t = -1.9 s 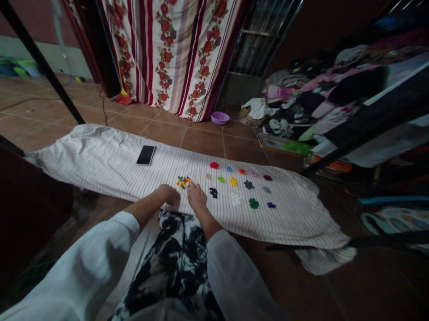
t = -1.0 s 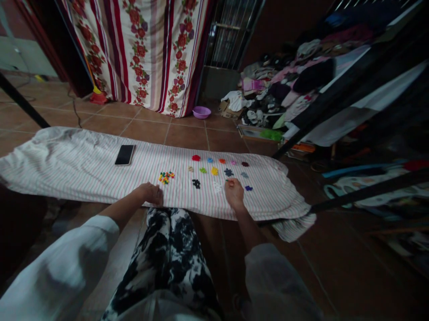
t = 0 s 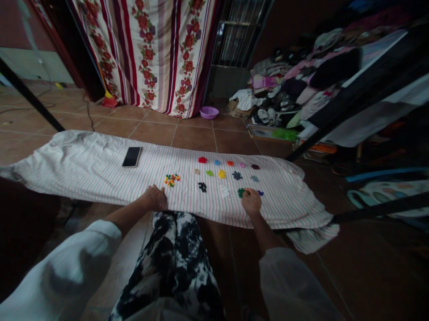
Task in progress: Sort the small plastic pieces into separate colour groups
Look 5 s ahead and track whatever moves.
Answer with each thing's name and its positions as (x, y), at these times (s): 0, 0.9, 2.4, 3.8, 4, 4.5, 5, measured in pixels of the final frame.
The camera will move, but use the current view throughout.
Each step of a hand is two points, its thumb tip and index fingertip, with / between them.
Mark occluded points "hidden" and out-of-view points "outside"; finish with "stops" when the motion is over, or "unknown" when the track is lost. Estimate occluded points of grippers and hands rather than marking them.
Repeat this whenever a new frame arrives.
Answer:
small green plastic piece: hidden hidden (177, 175) (208, 173) (235, 176) (247, 187) (242, 188)
left hand: (163, 207)/(164, 193) (161, 214)/(164, 190) (165, 199)/(169, 191) stops
right hand: (245, 193)/(242, 191) (238, 191)/(236, 189) (179, 175)/(176, 175) (210, 176)/(206, 172) (234, 180)/(230, 176) (249, 190)/(244, 186) (243, 189)/(240, 188)

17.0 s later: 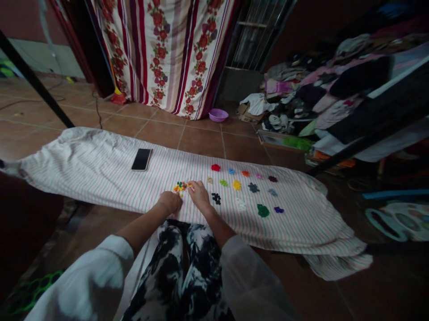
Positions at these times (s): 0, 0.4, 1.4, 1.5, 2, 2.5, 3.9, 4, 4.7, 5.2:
small orange plastic piece: (189, 185) (188, 184) (202, 179) (210, 178) (246, 174) (249, 173) hidden hidden hidden hidden
right hand: (190, 187)/(187, 183) (186, 187)/(184, 184) (201, 181)/(198, 178) (208, 179)/(207, 177) (244, 176)/(242, 173) (251, 174)/(248, 173) (195, 185)/(191, 185) (192, 188)/(189, 187) (194, 184)/(191, 182) (190, 186)/(189, 183)

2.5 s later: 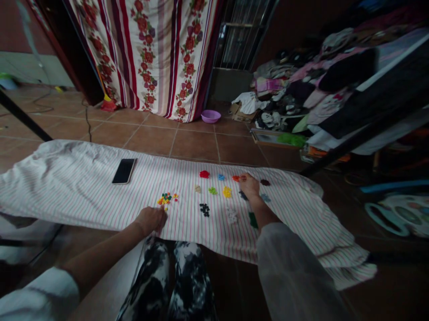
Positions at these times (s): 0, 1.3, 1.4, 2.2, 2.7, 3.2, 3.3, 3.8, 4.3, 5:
small orange plastic pieces: hidden (175, 196) (175, 196) (175, 196) (176, 193) (176, 192) (179, 191) (184, 187) (225, 179) (238, 180)
right hand: (241, 180)/(239, 178) (181, 197)/(177, 196) (178, 199)/(176, 198) (181, 195)/(177, 193) (177, 197)/(176, 193) (177, 194)/(176, 192) (178, 193)/(177, 192) (183, 190)/(182, 187) (224, 181)/(221, 179) (239, 182)/(235, 179)

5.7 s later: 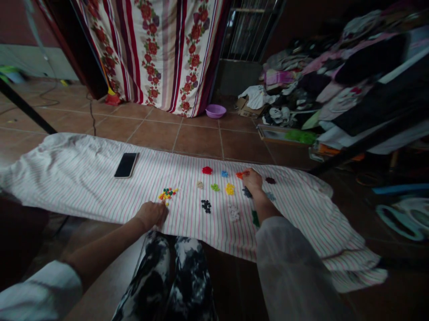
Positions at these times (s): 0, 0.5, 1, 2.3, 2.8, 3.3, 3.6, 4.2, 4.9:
small red plastic piece: hidden hidden (174, 193) (174, 193) (174, 193) (178, 192) (202, 173) stops
right hand: (245, 175)/(242, 173) (246, 174)/(242, 172) (203, 180)/(198, 178) (177, 195)/(174, 192) (173, 196)/(173, 195) (178, 192)/(176, 190) (202, 176)/(198, 173) (209, 173)/(202, 170) (206, 172)/(200, 170)

